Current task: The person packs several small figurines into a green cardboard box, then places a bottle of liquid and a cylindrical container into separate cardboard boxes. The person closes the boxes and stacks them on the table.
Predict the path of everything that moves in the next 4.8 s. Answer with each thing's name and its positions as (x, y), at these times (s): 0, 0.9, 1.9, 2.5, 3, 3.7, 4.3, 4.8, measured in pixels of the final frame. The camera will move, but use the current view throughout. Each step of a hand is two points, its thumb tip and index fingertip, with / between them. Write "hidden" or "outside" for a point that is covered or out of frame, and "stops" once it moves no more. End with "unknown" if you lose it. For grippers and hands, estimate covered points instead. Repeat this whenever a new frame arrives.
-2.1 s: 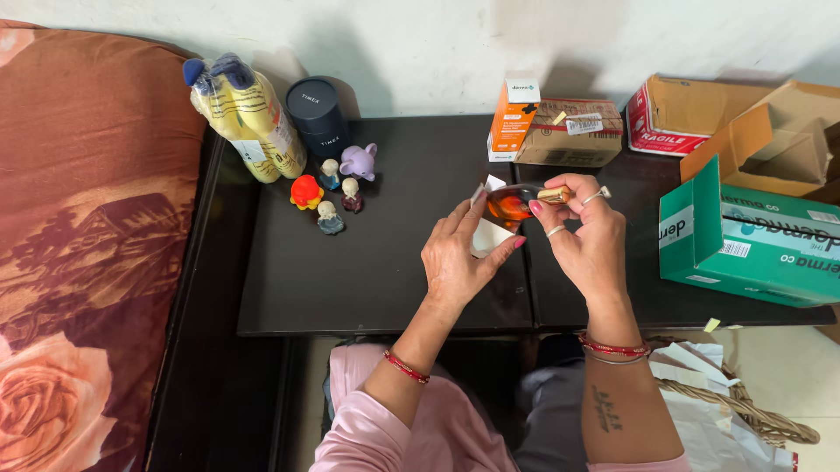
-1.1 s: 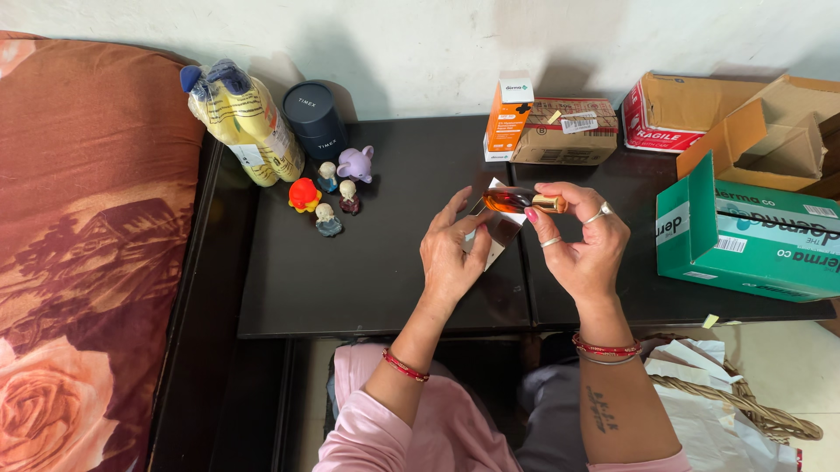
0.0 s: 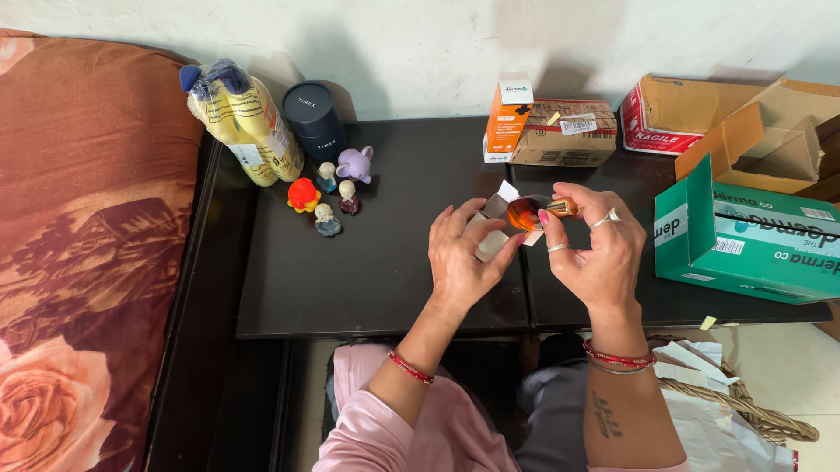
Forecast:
amber perfume bottle with gold cap: (535, 211) (526, 227) (506, 214) hidden hidden hidden hidden hidden
left hand: (518, 240)/(499, 222) (532, 253)/(506, 214) (510, 234)/(493, 206) (519, 246)/(476, 199) (517, 247)/(483, 198) (504, 227)/(487, 191) stops
right hand: (544, 211)/(561, 187) (522, 237)/(520, 216) (543, 207)/(533, 198) (518, 222)/(512, 202) (525, 230)/(510, 209) (521, 222)/(512, 200) stops

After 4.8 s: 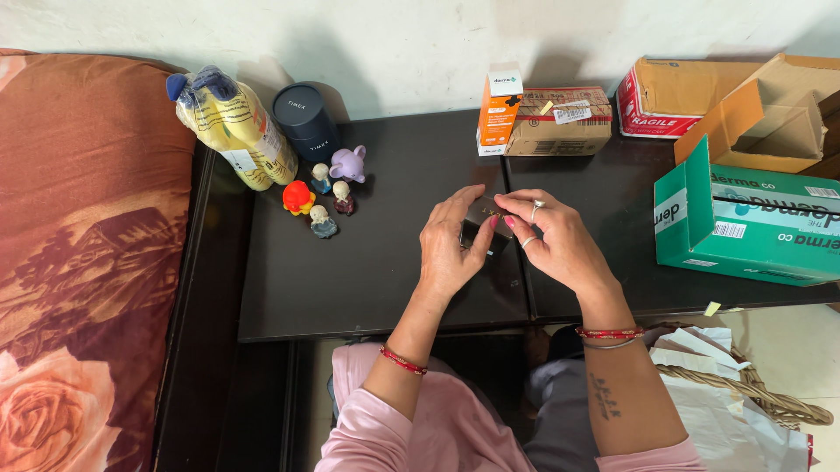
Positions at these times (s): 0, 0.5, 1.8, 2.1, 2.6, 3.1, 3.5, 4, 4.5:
dark NEXT perfume carton: (484, 226) (486, 222) (452, 109) (447, 108) (450, 105) (454, 113) stops
green Derma Co cardboard box: (745, 222) (745, 222) (745, 222) (745, 222) (745, 222) (745, 222) (745, 222) (753, 239) (530, 239)
orange and white Derma carton: (499, 111) (499, 111) (499, 111) (488, 103) (489, 98) (492, 107) stops
left hand: (492, 221)/(479, 187) (490, 218)/(476, 184) (443, 145)/(410, 93) (494, 158)/(419, 125) (483, 145)/(418, 121) (492, 199)/(445, 165) (493, 267)/(450, 223) (493, 297)/(455, 246) (454, 248)/(438, 207)
right hand: (511, 220)/(499, 199) (505, 246)/(500, 200) (503, 234)/(524, 189) (542, 168)/(606, 141) (545, 164)/(601, 135) (541, 199)/(572, 150) (665, 229)/(756, 192) (680, 244)/(688, 243) (489, 283)/(503, 251)

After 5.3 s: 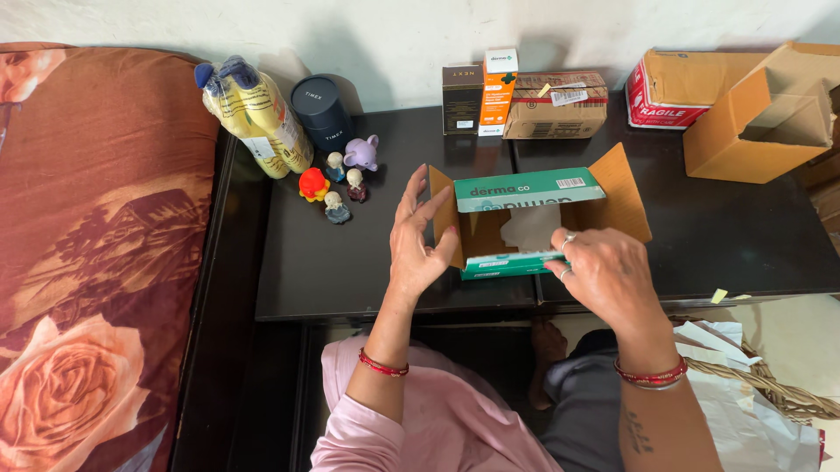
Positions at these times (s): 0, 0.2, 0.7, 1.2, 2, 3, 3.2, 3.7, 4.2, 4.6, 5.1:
green Derma Co cardboard box: (528, 223) (530, 222) (528, 233) (536, 223) (524, 232) (557, 249) (557, 245) (544, 238) (530, 245) stops
purple toy elephant: (361, 153) (361, 153) (361, 153) (361, 153) (361, 153) (360, 150) (356, 147) (517, 204) (483, 234) (483, 239) (491, 243)
left hand: (449, 231)/(452, 188) (459, 248)/(444, 183) (489, 260)/(467, 204) (503, 263)/(475, 158) (511, 286)/(447, 180) (501, 250)/(470, 183) (505, 264)/(467, 183) (512, 295)/(458, 179) stops
right hand: (549, 263)/(566, 251) (565, 267)/(554, 265) (537, 312)/(519, 246) (521, 303)/(514, 253) (528, 315)/(531, 248) (375, 172)/(362, 140) (368, 163)/(361, 134) (524, 222)/(527, 185) (480, 216)/(491, 228) (489, 248)/(485, 225) (507, 267)/(491, 227)

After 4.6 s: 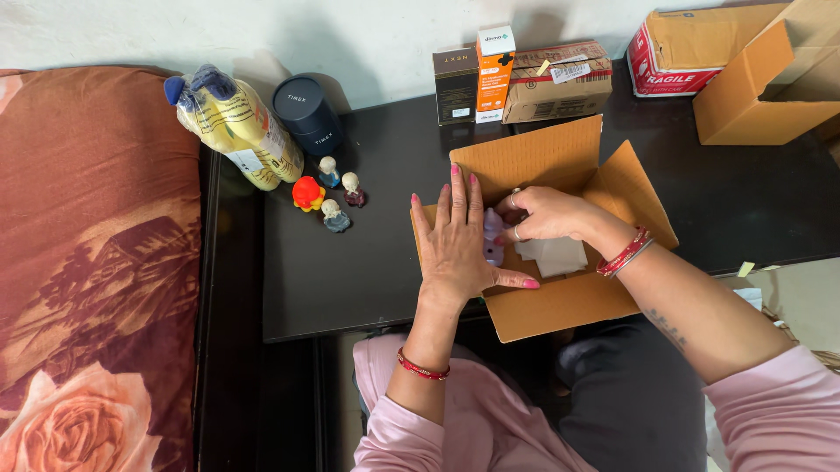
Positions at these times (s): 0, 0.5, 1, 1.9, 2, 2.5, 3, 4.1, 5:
green Derma Co cardboard box: (541, 235) (542, 232) (542, 234) (542, 232) (543, 231) (539, 229) (545, 228) (552, 222) (544, 225)
purple toy elephant: (493, 236) (504, 240) (502, 235) (501, 235) (504, 229) (527, 221) (529, 214) stops
red and yellow toy: (308, 193) (308, 193) (308, 193) (308, 193) (308, 193) (308, 193) (308, 193) (291, 176) (548, 249)
left hand: (535, 294)/(465, 175) (536, 294)/(466, 173) (534, 292)/(468, 173) (533, 292)/(467, 173) (531, 291)/(468, 173) (536, 291)/(463, 175) (535, 287)/(463, 173) (520, 247)/(483, 180) (545, 294)/(467, 177)
right hand: (502, 245)/(494, 220) (524, 264)/(502, 222) (516, 249)/(498, 217) (510, 251)/(494, 226) (517, 246)/(504, 221) (540, 239)/(530, 215) (539, 221)/(531, 192) (304, 187)/(287, 164) (535, 248)/(568, 235)

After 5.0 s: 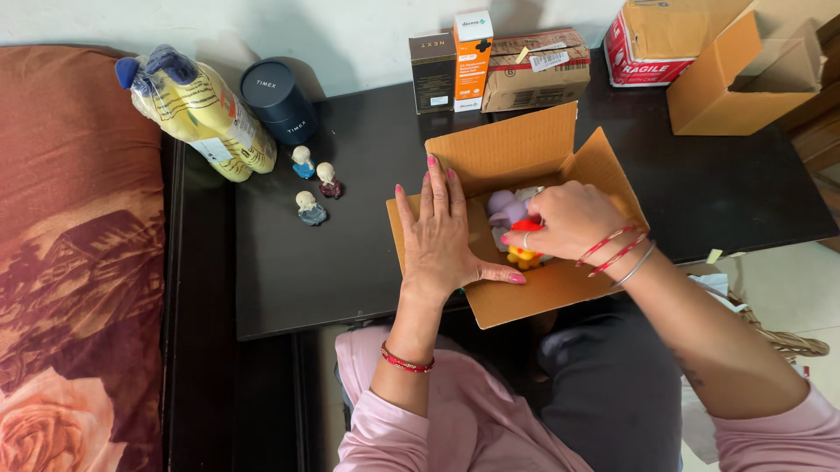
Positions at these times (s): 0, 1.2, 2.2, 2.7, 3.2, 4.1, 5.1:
red and yellow toy: (525, 244) (512, 255) stops
maroon-robed monk figurine: (328, 181) (328, 181) (333, 184) (562, 184) (549, 196) (556, 194) (556, 194)
grey-robed monk figurine: (310, 208) (310, 208) (310, 208) (310, 208) (310, 208) (306, 212) (466, 216)
left hand: (522, 290)/(443, 171) (522, 289)/(444, 170) (501, 263)/(451, 167) (522, 290)/(445, 172) (521, 290)/(444, 172) (476, 215)/(446, 170) (506, 288)/(443, 171)
right hand: (512, 243)/(545, 229) (526, 197)/(537, 195) (336, 177)/(329, 165) (566, 176)/(561, 167) (558, 180)/(553, 179) (316, 213)/(309, 201) (481, 216)/(474, 203)

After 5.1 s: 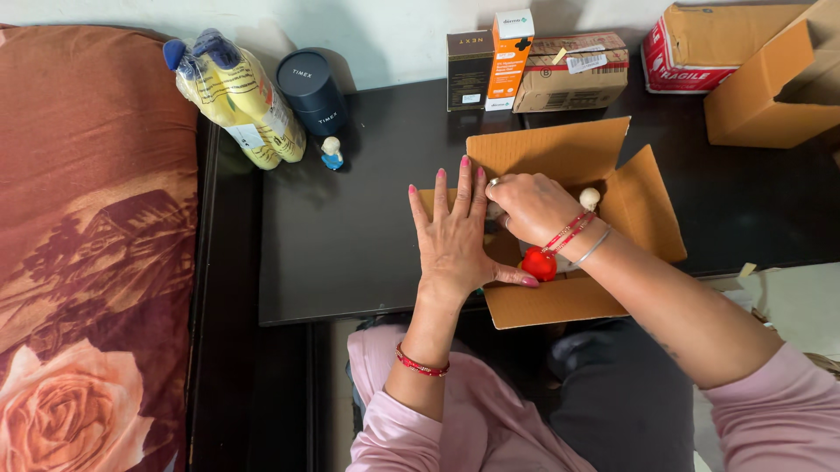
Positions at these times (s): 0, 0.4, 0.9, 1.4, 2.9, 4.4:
red and yellow toy: (538, 264) (538, 264) (538, 264) (538, 264) (538, 264) (522, 252)
blue-robed monk figurine: (332, 153) (332, 153) (332, 153) hidden (585, 242) hidden
left hand: (533, 291)/(474, 169) (535, 286)/(470, 165) (527, 284)/(489, 175) (494, 230)/(473, 172) (535, 286)/(471, 164) (536, 260)/(538, 220)
right hand: (508, 217)/(502, 204) (504, 203)/(493, 187) (364, 165)/(344, 128) (325, 156)/(321, 151) (601, 230)/(578, 214) (582, 235)/(595, 181)

